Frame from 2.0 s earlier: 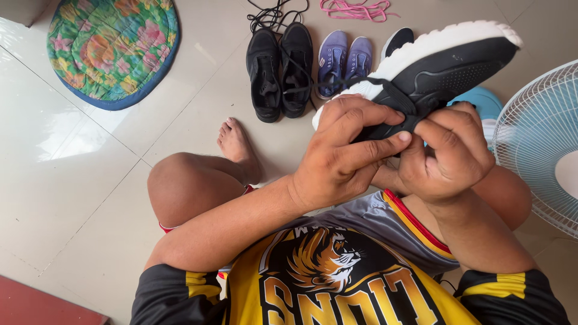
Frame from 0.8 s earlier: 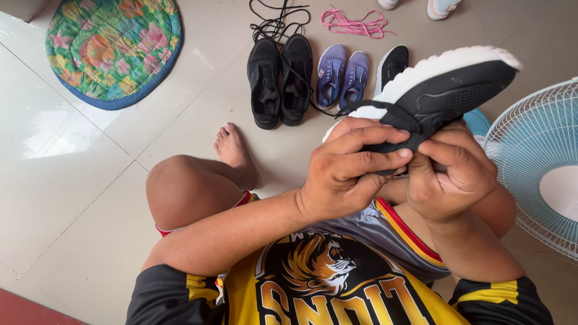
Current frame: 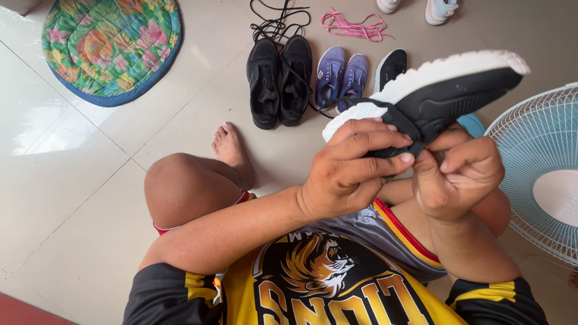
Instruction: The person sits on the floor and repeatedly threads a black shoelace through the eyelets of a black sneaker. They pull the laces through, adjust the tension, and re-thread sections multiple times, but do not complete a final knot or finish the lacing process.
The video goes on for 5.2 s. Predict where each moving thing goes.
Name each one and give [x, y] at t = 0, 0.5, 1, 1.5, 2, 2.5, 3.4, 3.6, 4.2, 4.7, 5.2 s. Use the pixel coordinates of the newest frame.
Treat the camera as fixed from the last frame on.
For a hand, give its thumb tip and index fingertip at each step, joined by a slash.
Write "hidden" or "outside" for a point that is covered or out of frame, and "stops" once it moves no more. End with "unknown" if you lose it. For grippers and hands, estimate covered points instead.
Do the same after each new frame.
black sneaker with white sole: [424, 107] [413, 99] [407, 111] [410, 113] [412, 113] [395, 117] [400, 104] [399, 104] [406, 94] [399, 95] [415, 104]
black shoelace: [390, 108] [386, 112] [386, 127] [390, 123] [387, 111] [381, 107] [378, 99] [377, 99] [378, 89] [371, 90] [389, 112]
left hand: [391, 168]/[412, 159] [392, 160]/[400, 128] [368, 123]/[376, 108] [373, 131]/[383, 115] [377, 135]/[391, 123] [366, 116]/[371, 98] [371, 122]/[375, 108] [373, 123]/[377, 113] [376, 126]/[385, 115] [392, 144]/[401, 118] [397, 159]/[397, 135]
right hand: [418, 147]/[448, 158] [407, 137]/[444, 141] [391, 137]/[427, 145] [391, 127]/[414, 132] [387, 129]/[405, 140] [396, 126]/[405, 119] [385, 117]/[395, 120] [384, 119]/[392, 125] [388, 115]/[395, 119] [398, 131]/[395, 128] [395, 139]/[405, 138]

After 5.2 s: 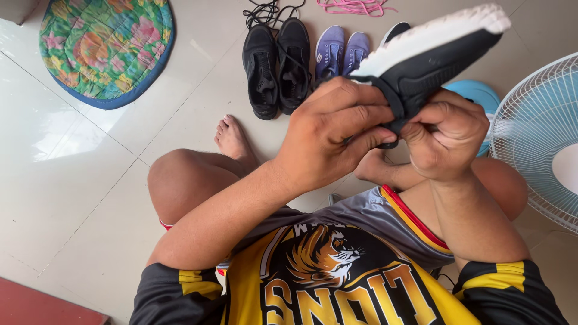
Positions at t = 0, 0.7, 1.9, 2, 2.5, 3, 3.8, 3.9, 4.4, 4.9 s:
black sneaker with white sole: [411, 79] [406, 83] [389, 95] [387, 95] [394, 110] [394, 124] [390, 99] [390, 98] [390, 98] [400, 95]
black shoelace: [384, 90] [394, 97] [391, 118] [389, 118] [386, 110] [381, 114] [376, 111] [374, 108] [340, 80] [340, 84]
left hand: [393, 141]/[390, 114] [388, 136]/[392, 115] [377, 146]/[380, 134] [373, 140]/[374, 129] [361, 129]/[361, 123] [358, 116]/[357, 118] [331, 97]/[355, 81] [339, 94]/[354, 81] [243, 16]/[243, 16] [290, 61]/[308, 30]
right hand: [394, 119]/[405, 117] [412, 120]/[428, 114] [394, 134]/[406, 126] [406, 136]/[412, 130] [453, 86]/[405, 85] [414, 112]/[387, 90] [419, 89]/[393, 77] [420, 87]/[393, 78] [425, 89]/[400, 78] [437, 93]/[413, 73]

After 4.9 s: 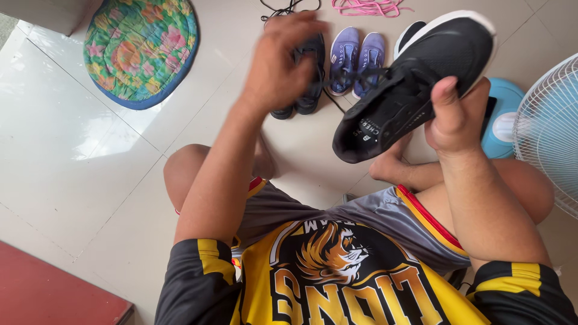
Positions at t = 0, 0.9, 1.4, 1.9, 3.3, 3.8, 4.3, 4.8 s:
black sneaker with white sole: [411, 88] [398, 91] [402, 92] [402, 97] [404, 97] [405, 97] [444, 69] [504, 54]
black shoelace: [352, 79] [372, 92] [374, 93] [370, 95] [358, 100] [370, 98] [349, 71] [341, 28]
left hand: [304, 58]/[321, 28] [354, 99]/[355, 94] [350, 102]/[353, 92] [353, 101]/[367, 73] [352, 112]/[349, 101] [367, 101]/[362, 88] [283, 86]/[283, 79] [127, 25]/[125, 27]
right hand: [447, 84]/[425, 66] [422, 88]/[411, 78] [428, 90]/[414, 75] [422, 100]/[410, 82] [414, 84]/[411, 71] [413, 86]/[418, 70] [472, 50]/[466, 37] [557, 27]/outside

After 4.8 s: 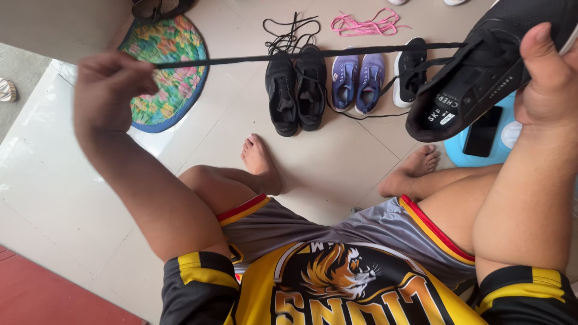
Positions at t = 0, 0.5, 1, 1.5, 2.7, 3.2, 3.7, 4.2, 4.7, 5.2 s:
black sneaker with white sole: [488, 65] [416, 84] [396, 96] [388, 99] [373, 86] [381, 77] [449, 50] [411, 77] [400, 99] [469, 90]
black shoelace: [334, 52] [344, 72] [378, 94] [375, 99] [350, 82] [359, 88] [417, 132] [402, 79] [386, 103] [355, 82]
left hand: [147, 68]/[145, 69] [246, 63]/[245, 46] [364, 116]/[370, 107] [373, 120]/[376, 111] [368, 109]/[361, 96] [368, 118]/[371, 113] [378, 265]/[378, 262] [353, 99]/[351, 90] [354, 110]/[350, 115] [234, 105]/[233, 111]
right hand: [532, 37]/[530, 6] [430, 61]/[426, 57] [400, 74]/[405, 73] [391, 82]/[398, 74] [379, 86]/[403, 68] [386, 81]/[418, 57] [496, 37]/[504, 23] [449, 85]/[449, 50] [437, 91]/[419, 67] [541, 50]/[510, 42]

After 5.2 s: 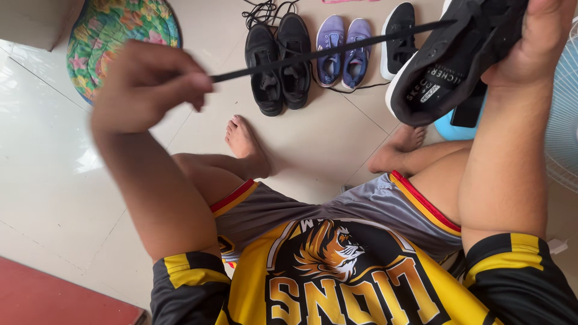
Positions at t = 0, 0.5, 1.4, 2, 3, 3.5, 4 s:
black sneaker with white sole: [462, 52] [410, 57] [341, 111] [393, 57] [368, 74] [346, 68] [336, 67]
black shoelace: [339, 49] [351, 50] [321, 124] [360, 71] [362, 67] [382, 44] [412, 70]
left hand: [204, 82]/[204, 90] [112, 40]/[130, 26] [311, 80]/[328, 72] [342, 101]/[345, 74] [339, 49]/[322, 38] [323, 51]/[316, 55] [314, 47]/[316, 55]
right hand: [544, 2]/outside [462, 13]/[429, 18] [359, 64]/[330, 90] [452, 19]/[394, 29] [388, 49]/[379, 38] [388, 50]/[381, 17] outside/[498, 3]

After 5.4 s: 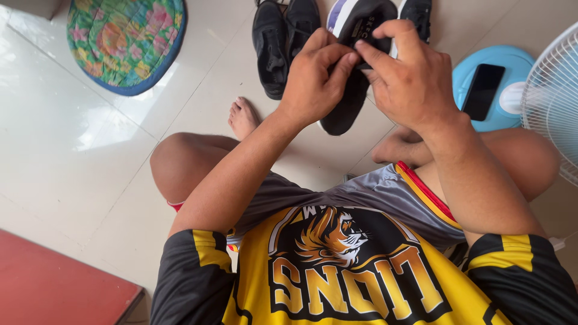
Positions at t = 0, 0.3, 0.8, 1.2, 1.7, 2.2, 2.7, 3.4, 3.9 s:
black sneaker with white sole: [354, 68] [351, 66] [347, 74] [387, 79] [379, 71] [374, 80] [367, 83] [379, 81] [387, 90]
black shoelace: [366, 63] [364, 56] [349, 66] [390, 58] [389, 73] [387, 83] [383, 108] [385, 82] [380, 81]
left hand: [355, 57]/[353, 54] [348, 61]/[346, 62] [338, 70]/[337, 65] [374, 64]/[374, 66] [377, 70]/[375, 69] [374, 83]/[371, 78] [371, 80]/[368, 77] [366, 78]/[377, 68] [364, 75]/[372, 63]
right hand: [365, 72]/[360, 49] [352, 76]/[356, 57] [351, 77]/[354, 73] [395, 74]/[400, 66] [386, 78]/[391, 70] [381, 84]/[386, 77] [382, 86]/[381, 82] [394, 80]/[396, 75] [400, 79]/[403, 75]

